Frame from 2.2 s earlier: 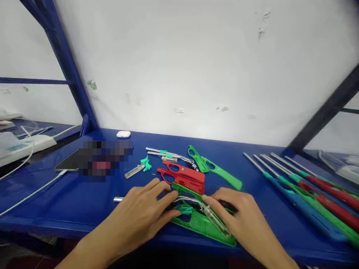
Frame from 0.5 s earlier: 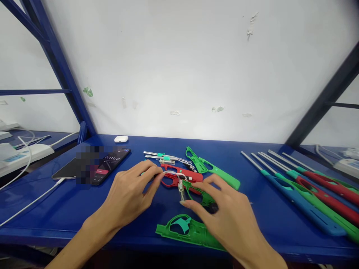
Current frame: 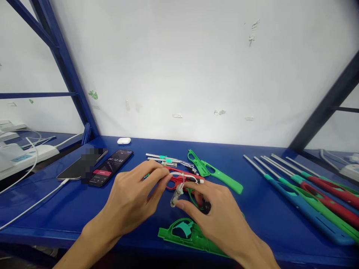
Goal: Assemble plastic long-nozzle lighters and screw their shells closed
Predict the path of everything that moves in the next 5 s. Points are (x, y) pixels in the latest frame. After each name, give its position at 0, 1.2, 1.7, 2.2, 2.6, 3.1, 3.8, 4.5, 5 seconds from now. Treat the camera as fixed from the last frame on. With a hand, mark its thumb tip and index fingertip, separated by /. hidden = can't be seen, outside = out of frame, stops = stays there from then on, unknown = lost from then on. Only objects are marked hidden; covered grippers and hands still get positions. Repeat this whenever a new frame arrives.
green lighter shell half: (194, 238) (194, 238) (194, 238) (194, 238) (209, 246) (189, 217) (197, 194) (196, 199) (196, 199)
metal nozzle with wires: (160, 173) (172, 160) (168, 156) stops
clear gas tank: (177, 195) (225, 206) (226, 205) (224, 204) (225, 207) (227, 210) (234, 189) (214, 206) (214, 206)
teal trigger: (184, 229) (184, 229) (188, 225) (159, 178) (148, 178) stops
green lighter shell half: (195, 197) (195, 197) (195, 197) (195, 197) (195, 197) (211, 201) (229, 185) (238, 190) (238, 190)
red lighter shell half, hollow side: (177, 182) (177, 182) (177, 182) (177, 182) (177, 182) (177, 182) (185, 173) (185, 183) (185, 183)
screwdriver with purple and red handle: (206, 205) (247, 217) (245, 217) (245, 216) (247, 219) (249, 220) (247, 201) (236, 230) hidden
left hand: (164, 174)/(169, 177) (179, 158)/(181, 149) (169, 221)/(191, 228) (156, 180)/(161, 174) (187, 247)/(197, 233) (172, 217)/(180, 211) (182, 194)/(188, 194) (195, 203)/(207, 207) (180, 187)/(188, 189)
right hand: (176, 198)/(179, 188) (224, 205)/(216, 201) (223, 206)/(216, 199) (225, 207)/(216, 200) (225, 209)/(217, 204) (220, 211)/(218, 209) (232, 190)/(229, 188) (216, 208)/(206, 202) (216, 210)/(207, 201)

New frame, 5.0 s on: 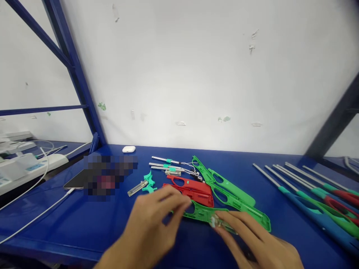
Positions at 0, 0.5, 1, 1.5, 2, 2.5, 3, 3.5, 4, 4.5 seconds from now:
green lighter shell half: (202, 214) (202, 214) (202, 214) (205, 213) (213, 196) (208, 195) stops
clear gas tank: (221, 223) (204, 196) (209, 198) (209, 198) (216, 185) stops
red lighter shell half, hollow side: (194, 196) (194, 196) (194, 196) (191, 191) (199, 181) stops
red lighter shell half: (190, 184) (190, 184) (190, 184) (190, 184) (198, 172) stops
screwdriver with purple and red handle: hidden hidden hidden hidden hidden hidden (310, 223) (297, 218) (277, 218) (264, 206)
blue long-nozzle lighter: (314, 215) (314, 215) (316, 214) (317, 213) (318, 208) (214, 236) (214, 241) (215, 238) (212, 235) (212, 234)
left hand: (183, 200)/(191, 202) (143, 186)/(141, 194) (152, 180)/(150, 185) (198, 215)/(206, 197) (205, 197)/(213, 183) (204, 251)/(219, 236) (193, 243)/(209, 230) (195, 242)/(209, 229) (193, 246)/(207, 228) (193, 245)/(207, 226)
right hand: (223, 228)/(213, 215) (203, 195)/(201, 194) (245, 185)/(245, 184) (307, 215)/(328, 220) (300, 202)/(318, 209) (212, 240)/(217, 226) (324, 179)/(321, 243) (300, 176)/(293, 223) (293, 206)/(276, 210) (265, 199)/(260, 186)

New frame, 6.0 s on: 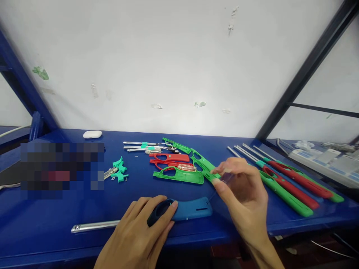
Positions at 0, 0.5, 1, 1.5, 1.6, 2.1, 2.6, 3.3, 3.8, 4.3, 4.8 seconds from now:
screwdriver with purple and red handle: (223, 181) (224, 180) (225, 179) (224, 182) (226, 178) (225, 178) (222, 175) (225, 176) (239, 184) (228, 180) (224, 174)
right hand: (217, 179)/(225, 175) (212, 184)/(226, 167) (217, 180)/(221, 162) (209, 190)/(214, 169) (211, 186)/(213, 164) (208, 193)/(213, 194) (210, 189)/(211, 195) (209, 191)/(209, 199) (208, 195)/(215, 197) (209, 190)/(212, 191) (210, 190)/(206, 195)

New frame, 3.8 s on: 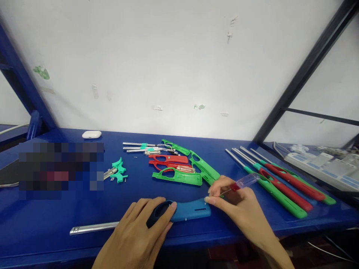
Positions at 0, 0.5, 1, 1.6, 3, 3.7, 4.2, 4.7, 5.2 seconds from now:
screwdriver with purple and red handle: (237, 185) (226, 181) (222, 176) (222, 179) (204, 194) hidden hidden (215, 200) (132, 164)
blue long-nozzle lighter: (177, 211) (177, 211) (176, 211) (176, 211) (178, 212) (178, 217) (178, 218) (178, 219) (177, 216)
left hand: (164, 222)/(176, 204) (164, 222)/(176, 205) (162, 221)/(175, 204) (163, 221)/(176, 205) (161, 220)/(176, 206) (172, 226)/(176, 209) stops
right hand: (206, 196)/(214, 199) (208, 191)/(211, 192) (209, 191)/(205, 196) (208, 191)/(211, 200) (203, 198)/(201, 199) unknown

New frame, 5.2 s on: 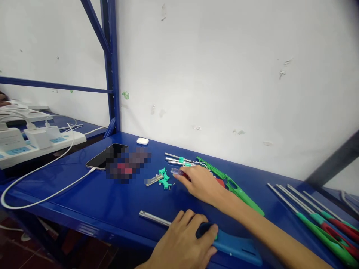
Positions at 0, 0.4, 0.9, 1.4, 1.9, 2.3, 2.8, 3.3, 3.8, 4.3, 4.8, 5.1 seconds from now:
screwdriver with purple and red handle: (178, 173) (226, 203) (232, 235) (249, 263) (234, 267) (250, 262) outside (240, 259) (230, 261) (248, 258) (244, 254) (243, 253)
blue long-nozzle lighter: (219, 239) (216, 235) (214, 229) (212, 229) (199, 233) (208, 235) (233, 241) (215, 228) (213, 239) (211, 222) stops
teal trigger: hidden (211, 231) (212, 223) hidden hidden hidden hidden hidden (209, 231) (203, 215) stops
left hand: (212, 246)/(216, 227) (193, 237)/(209, 207) (190, 226)/(207, 212) (202, 222)/(210, 224) (186, 232)/(184, 242) (200, 230)/(202, 226) (178, 231)/(175, 235) (184, 215)/(192, 218) (165, 227)/(204, 232) (192, 218)/(194, 215) (192, 216)/(192, 218) (186, 215)/(189, 221)
right hand: (176, 174)/(183, 182) (220, 204)/(216, 208) (221, 233)/(219, 230) (223, 245)/(239, 259) (221, 250)/(218, 240) (228, 257)/(223, 241) (263, 255)/(235, 235) (226, 240)/(221, 226) (209, 250)/(205, 220) (225, 236)/(219, 219) (230, 238)/(221, 216) (237, 239)/(221, 214)

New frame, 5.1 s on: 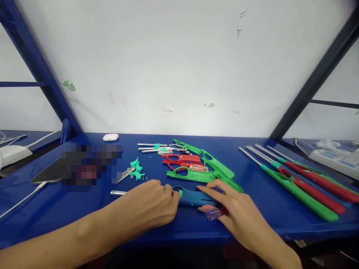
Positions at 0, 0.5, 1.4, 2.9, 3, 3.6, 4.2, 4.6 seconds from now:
blue long-nozzle lighter: (186, 197) (187, 197) (190, 194) (180, 201) (180, 201) (179, 202) (180, 199) (181, 198)
blue lighter shell half: hidden hidden (184, 186) (225, 185) stops
teal trigger: (180, 193) (181, 193) hidden (173, 200) (173, 199) (141, 167) (150, 157) (150, 157)
left hand: (161, 200)/(164, 205) (159, 203)/(161, 208) (161, 187)/(163, 189) (161, 191)/(169, 197) (158, 190)/(169, 196) (148, 173)/(156, 166) (148, 195)/(162, 198) (158, 187)/(165, 193)
right hand: (211, 204)/(196, 188) (215, 204)/(196, 190) (204, 201)/(197, 179) (216, 208)/(193, 189) (218, 209)/(193, 189) (216, 207)/(193, 189) (218, 206)/(194, 190) (214, 206)/(194, 188)

